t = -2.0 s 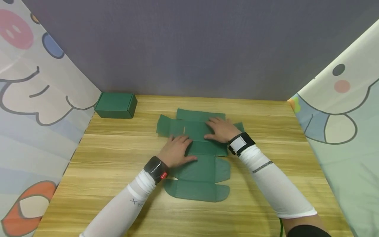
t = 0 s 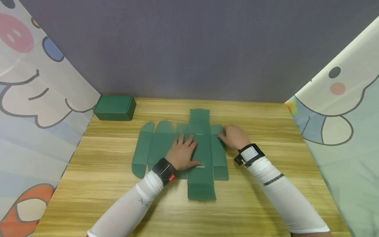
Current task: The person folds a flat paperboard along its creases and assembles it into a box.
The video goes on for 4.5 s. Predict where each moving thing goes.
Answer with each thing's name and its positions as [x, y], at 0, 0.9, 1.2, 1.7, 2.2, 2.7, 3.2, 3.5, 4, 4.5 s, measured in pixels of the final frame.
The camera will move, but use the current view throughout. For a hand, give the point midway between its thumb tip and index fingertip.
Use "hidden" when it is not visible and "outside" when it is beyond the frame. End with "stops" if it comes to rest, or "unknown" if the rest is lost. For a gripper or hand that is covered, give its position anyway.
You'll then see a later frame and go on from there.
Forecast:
green paperboard box: [187, 151] [185, 151] [186, 151] [185, 151] [186, 151] [186, 151] [191, 152] stops
left hand: [198, 154] [198, 154] [198, 154] [197, 153] [176, 133] [178, 127] [191, 128] [194, 128] [200, 129] [202, 130]
right hand: [223, 137] [209, 128] [207, 129] [206, 129] [207, 131] [207, 131] [207, 131] [207, 130] [206, 130] [208, 116]

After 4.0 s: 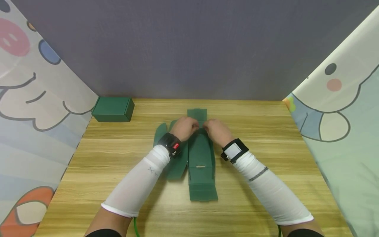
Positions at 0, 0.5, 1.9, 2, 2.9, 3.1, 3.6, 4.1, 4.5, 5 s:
left hand: [198, 129] [200, 129] [192, 125] [190, 125] [191, 130] [191, 130] [190, 128] [193, 132] stops
right hand: [204, 130] [206, 115] [208, 123] [208, 124] [209, 129] [209, 129] [211, 128] [206, 132] stops

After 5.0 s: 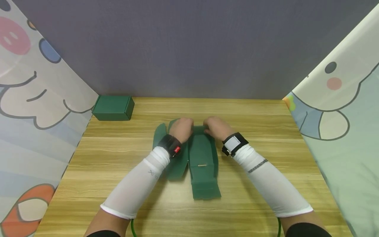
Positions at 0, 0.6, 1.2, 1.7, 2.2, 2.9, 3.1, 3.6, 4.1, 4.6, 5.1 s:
green paperboard box: [192, 155] [193, 155] [191, 158] [191, 162] [191, 161] [195, 164] [199, 166] [204, 163] [207, 151] stops
left hand: [191, 129] [186, 130] [177, 134] [176, 139] [174, 138] [186, 129] [192, 131] [186, 131] [180, 128] stops
right hand: [205, 132] [203, 125] [221, 146] [219, 142] [217, 143] [208, 133] [201, 132] [199, 124] [208, 133] [204, 130] [202, 132]

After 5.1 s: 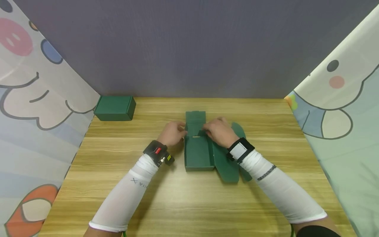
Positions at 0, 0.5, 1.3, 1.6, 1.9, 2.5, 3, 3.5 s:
left hand: [185, 129] [189, 129] [197, 132] [198, 132] [198, 133] [198, 134] [197, 131] [189, 129]
right hand: [205, 132] [204, 133] [204, 133] [204, 133] [201, 122] [204, 115] [203, 121] [205, 122]

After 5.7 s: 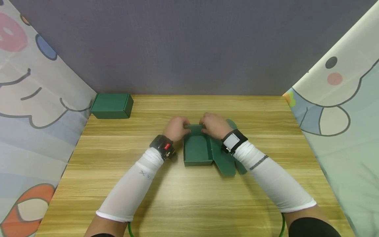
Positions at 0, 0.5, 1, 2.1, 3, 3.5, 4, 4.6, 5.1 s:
green paperboard box: [209, 146] [208, 145] [208, 145] [206, 137] [200, 130] [200, 130] [199, 124] [200, 116] [199, 117]
left hand: [189, 130] [190, 130] [190, 129] [183, 133] [182, 138] [168, 118] [171, 110] [174, 108] [176, 113]
right hand: [201, 129] [201, 130] [201, 130] [203, 122] [226, 120] [225, 115] [225, 107] [223, 107] [220, 114]

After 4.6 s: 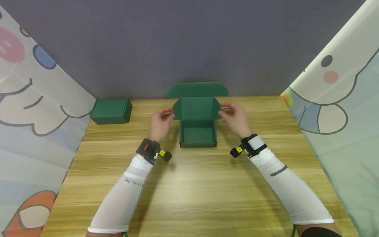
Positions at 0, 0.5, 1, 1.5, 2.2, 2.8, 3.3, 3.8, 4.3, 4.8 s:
green paperboard box: [198, 118] [197, 119] [196, 125] [196, 130] [197, 136] stops
left hand: [172, 112] [174, 116] [174, 124] [170, 124] [168, 120] [179, 128] [179, 129] [180, 132] stops
right hand: [221, 108] [217, 116] [217, 125] [221, 125] [224, 120] [217, 129] [215, 132] stops

